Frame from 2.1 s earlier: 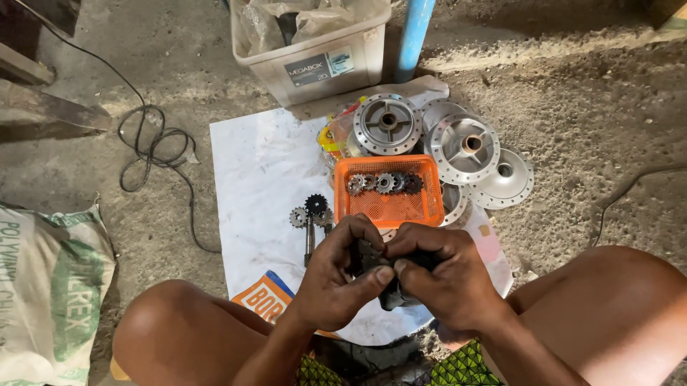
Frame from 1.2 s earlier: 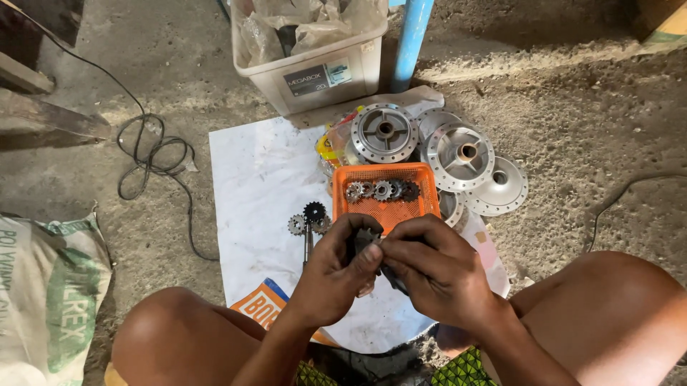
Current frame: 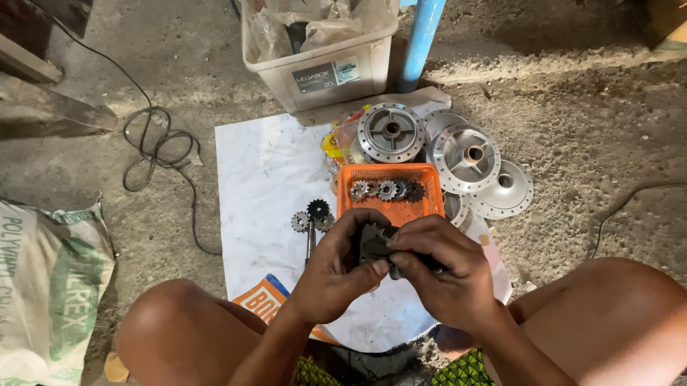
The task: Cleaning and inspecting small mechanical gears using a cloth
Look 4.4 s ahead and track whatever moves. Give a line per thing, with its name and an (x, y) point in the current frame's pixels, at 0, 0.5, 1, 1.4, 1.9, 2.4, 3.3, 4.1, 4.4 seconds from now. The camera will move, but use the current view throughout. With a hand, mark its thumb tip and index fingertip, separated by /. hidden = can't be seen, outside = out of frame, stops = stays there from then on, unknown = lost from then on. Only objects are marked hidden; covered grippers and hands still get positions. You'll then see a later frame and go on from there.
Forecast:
black cloth: (413, 261) (392, 290) (398, 272) (403, 289) (412, 261) (410, 272) (396, 264) (391, 280) (403, 284)
small dark metal sprocket: (374, 243) (368, 250) (365, 258) (373, 255) (384, 252) (372, 250) (364, 255) (367, 268) (375, 270)
left hand: (382, 268)/(385, 225) (373, 256)/(379, 235) (378, 272)/(366, 251) (386, 271)/(385, 235) (379, 253)/(389, 226) (380, 253)/(383, 235) (378, 259)/(375, 248) (399, 299)/(372, 271) (381, 266)/(384, 250)
right hand: (395, 261)/(394, 248) (393, 265)/(396, 259) (392, 270)/(397, 262) (422, 249)/(417, 236) (409, 251)/(397, 242) (399, 262)/(398, 245) (389, 260)/(390, 260) (395, 269)/(406, 288) (424, 251)/(420, 234)

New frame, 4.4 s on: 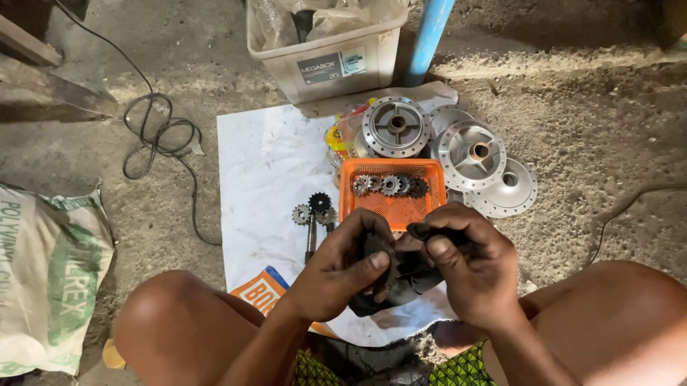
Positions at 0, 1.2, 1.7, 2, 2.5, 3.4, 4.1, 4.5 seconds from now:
black cloth: (408, 279) (411, 263) (409, 266) (405, 278) (396, 263) (430, 271) (390, 269) (367, 272)
small dark metal sprocket: (380, 264) (371, 253) (371, 246) (370, 248) (370, 252) (380, 222) (365, 184) (375, 194)
left hand: (386, 260)/(389, 244) (381, 247)/(389, 224) (386, 261)/(388, 225) (384, 255)/(387, 238) (383, 267)/(383, 240) (367, 227)/(382, 196) (367, 187)/(368, 185) (372, 196)/(370, 200)
right hand: (430, 246)/(427, 228) (422, 247)/(418, 237) (400, 253)/(403, 239) (396, 263)/(387, 244) (398, 264)/(396, 251) (483, 205)/(463, 202) (433, 216)/(426, 229) (392, 233)/(384, 241)

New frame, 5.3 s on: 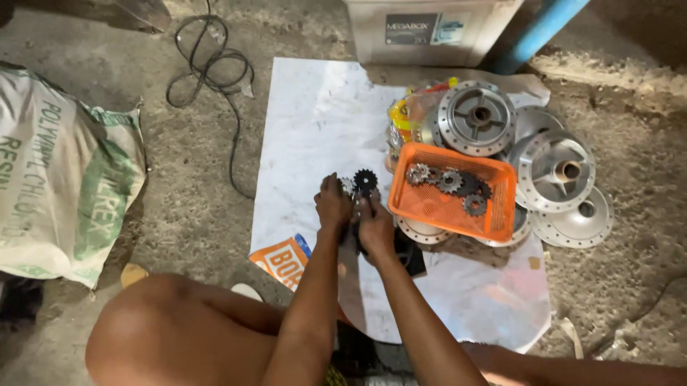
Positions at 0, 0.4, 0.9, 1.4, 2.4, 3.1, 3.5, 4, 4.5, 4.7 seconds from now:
black cloth: (399, 253) (406, 244) (395, 254) (571, 246) (667, 372) outside outside (627, 376) (622, 382) outside
small silver metal sprocket: (345, 188) (350, 189) (466, 204) hidden hidden outside hidden outside hidden outside
left hand: (346, 196)/(335, 175) (348, 192)/(341, 188) (370, 152)/(364, 150) (507, 212)/(498, 172) (629, 334)/(649, 278) (637, 317)/(633, 308) (609, 305)/(605, 314) (667, 340)/(632, 339) (655, 321)/(644, 308) (665, 332)/(681, 292)
right hand: (363, 200)/(359, 202) (374, 194)/(369, 197) (391, 189)/(395, 177) (560, 222)/(566, 211) (674, 321)/outside (685, 333)/outside (665, 325)/(679, 317) (641, 315)/(640, 317) (651, 327)/(649, 293) (685, 319)/(685, 293)

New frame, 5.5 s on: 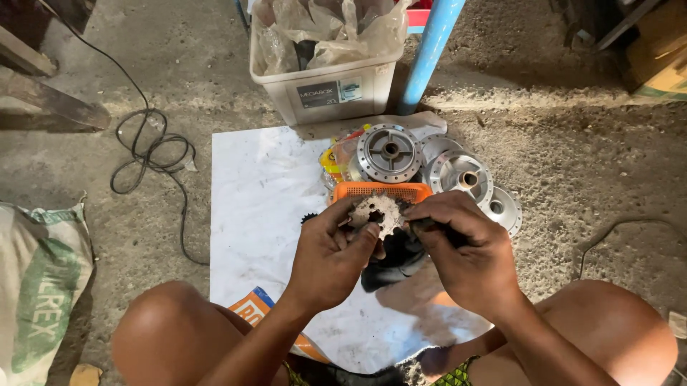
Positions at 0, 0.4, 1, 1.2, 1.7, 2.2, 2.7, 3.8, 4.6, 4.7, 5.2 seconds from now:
black cloth: (399, 261) (405, 281) (406, 269) (400, 267) (407, 274) (389, 257) (383, 275) (400, 248) (412, 299) (413, 294) (411, 275)
small silver metal sprocket: (377, 217) (387, 233) (392, 240) (379, 226) (382, 234) (372, 239) (365, 223) (385, 215) (390, 224) stops
left hand: (372, 233)/(380, 212) (379, 247)/(388, 234) (382, 240)/(393, 227) (367, 213)/(389, 189) (348, 204)/(396, 211) (353, 208)/(389, 205) (335, 205)/(369, 194) (378, 223)/(386, 180) (400, 249)/(401, 201) (392, 242)/(395, 193) (370, 223)/(388, 193)
right hand: (425, 235)/(410, 221) (404, 248)/(404, 216) (413, 230)/(411, 233) (420, 223)/(416, 235) (419, 221)/(419, 208) (384, 244)/(381, 231) (384, 249)/(378, 230) (402, 237)/(397, 212) (408, 245)/(394, 228) (400, 246)/(400, 213) (428, 228)/(422, 217)

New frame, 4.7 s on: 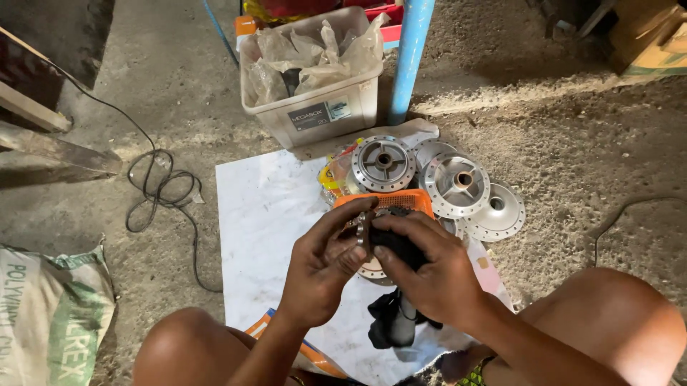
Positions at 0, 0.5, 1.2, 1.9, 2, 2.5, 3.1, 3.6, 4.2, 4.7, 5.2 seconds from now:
black cloth: (399, 300) (398, 282) (406, 246) (372, 236) (380, 241) (392, 271) (405, 300) (372, 234) (393, 277) (398, 267) (402, 269)
small silver metal sprocket: (364, 235) (369, 236) (355, 253) (317, 234) (329, 238) (344, 252) (340, 264) (342, 256) (335, 246) (367, 265) (372, 269)
left hand: (369, 252)/(369, 205) (349, 236)/(366, 205) (383, 250)/(378, 244) (346, 228)/(339, 218) (355, 237)/(350, 226) (381, 259)/(373, 228) (378, 266)/(377, 262) (373, 254)/(375, 252) (345, 231)/(366, 233) (379, 261)/(385, 218) (398, 284)/(378, 215)
right hand: (383, 255)/(378, 223) (409, 234)/(403, 224) (423, 213)/(412, 213) (398, 246)/(402, 238) (400, 248)/(405, 236) (400, 243)/(401, 233) (397, 258)/(403, 231) (372, 272)/(372, 226) (387, 249)/(381, 236) (378, 262)/(369, 242) (381, 260)/(372, 248)

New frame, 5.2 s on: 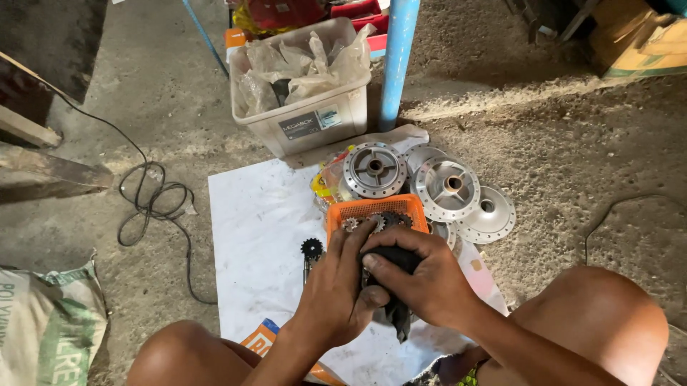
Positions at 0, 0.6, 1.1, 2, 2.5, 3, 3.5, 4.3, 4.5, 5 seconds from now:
black cloth: (395, 273) (395, 280) (377, 318) (393, 295) (388, 297) (406, 280) (393, 297) (402, 296) (405, 294) (408, 278)
small silver metal sprocket: (365, 274) (354, 269) (356, 267) (358, 265) (354, 265) (361, 270) (349, 271) (351, 281) (355, 279) (356, 263)
left hand: (390, 289)/(370, 221) (375, 275)/(368, 218) (401, 294)/(368, 231) (342, 237)/(357, 241) (340, 235)/(361, 246) (343, 239)/(357, 245) (361, 273)/(360, 250) (372, 299)/(360, 279) (364, 284)/(367, 265) (365, 272)/(364, 237)
right hand: (374, 266)/(364, 254) (374, 271)/(365, 258) (378, 270)/(361, 270) (383, 268)/(374, 262) (388, 261)/(372, 248) (376, 282)/(372, 268) (387, 280)/(374, 267) (383, 301)/(382, 288) (392, 285)/(386, 280) (390, 270)/(388, 255)

